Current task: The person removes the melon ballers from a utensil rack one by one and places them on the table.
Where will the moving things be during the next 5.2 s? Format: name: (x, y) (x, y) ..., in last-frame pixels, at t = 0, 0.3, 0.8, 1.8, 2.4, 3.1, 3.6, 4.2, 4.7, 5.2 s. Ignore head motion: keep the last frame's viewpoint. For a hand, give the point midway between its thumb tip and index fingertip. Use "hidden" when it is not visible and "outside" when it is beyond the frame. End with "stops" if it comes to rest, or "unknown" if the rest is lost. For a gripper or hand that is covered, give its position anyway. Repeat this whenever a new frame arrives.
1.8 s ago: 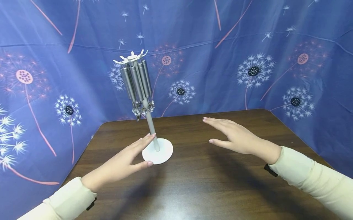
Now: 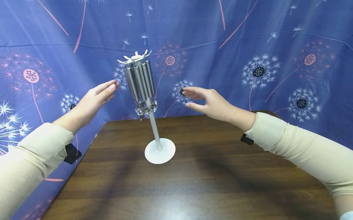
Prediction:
steel melon baller with round scoop: (151, 82) (151, 82) (151, 82) (151, 82) (153, 80) (157, 77) (167, 80) (177, 88) (184, 96) (186, 104)
left hand: (117, 82) (118, 72) (118, 62) (126, 55) (125, 55) (123, 55) (123, 55) (124, 58) stops
right hand: (187, 97) (182, 90) (172, 85) (153, 78) (153, 78) (158, 75) (168, 77) (178, 85) (185, 93) (188, 100)

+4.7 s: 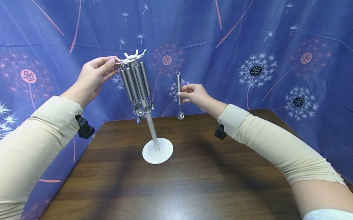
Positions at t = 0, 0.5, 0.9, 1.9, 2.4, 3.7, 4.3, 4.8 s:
steel melon baller with round scoop: (179, 95) (182, 103) (183, 109) (183, 122) (183, 126) (183, 135) (181, 138) (181, 141)
right hand: (181, 92) (184, 100) (185, 107) (185, 119) (186, 123) (185, 131) (184, 135) (184, 138)

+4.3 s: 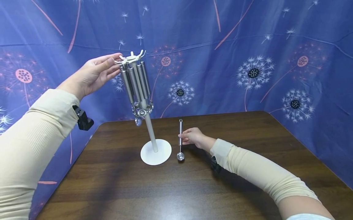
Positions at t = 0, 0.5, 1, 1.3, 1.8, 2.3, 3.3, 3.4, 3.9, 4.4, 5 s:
steel melon baller with round scoop: (180, 140) (180, 143) (179, 146) (178, 146) (178, 147) stops
right hand: (183, 136) (182, 139) (180, 143) (180, 143) (180, 145) (180, 145) (183, 140) (183, 139) (179, 131) (173, 116) (167, 106)

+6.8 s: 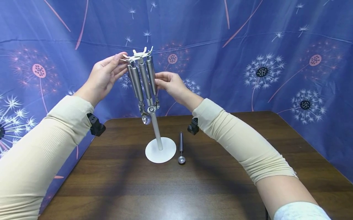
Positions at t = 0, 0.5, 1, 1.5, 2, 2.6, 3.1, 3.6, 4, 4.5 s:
steel melon baller with oval scoop: (153, 79) (157, 75) (161, 73) (165, 77) (169, 86) (175, 97) (179, 102) (182, 109) (183, 112) (184, 113)
right hand: (155, 78) (159, 75) (162, 73) (166, 77) (171, 87) (177, 96) (181, 101) (184, 108) (186, 111) (186, 112)

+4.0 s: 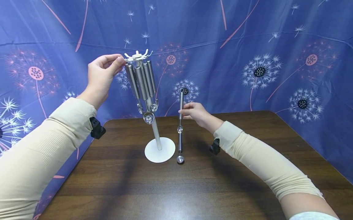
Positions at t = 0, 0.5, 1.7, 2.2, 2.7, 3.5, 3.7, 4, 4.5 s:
steel melon baller with oval scoop: (181, 111) (182, 112) (185, 119) (186, 120) (186, 122) (187, 130) (188, 132) (188, 137) (188, 141)
right hand: (183, 111) (184, 112) (188, 118) (188, 119) (189, 121) (189, 129) (190, 131) (191, 135) (191, 140)

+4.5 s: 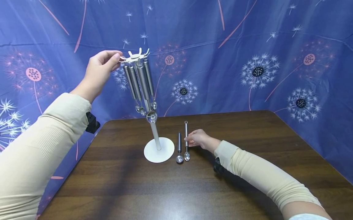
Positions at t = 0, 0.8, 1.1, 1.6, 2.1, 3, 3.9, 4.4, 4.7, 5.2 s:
right hand: (189, 139) (190, 145) (189, 145) (189, 145) (190, 145) (189, 133) (177, 108) (166, 96) (161, 87) (153, 78)

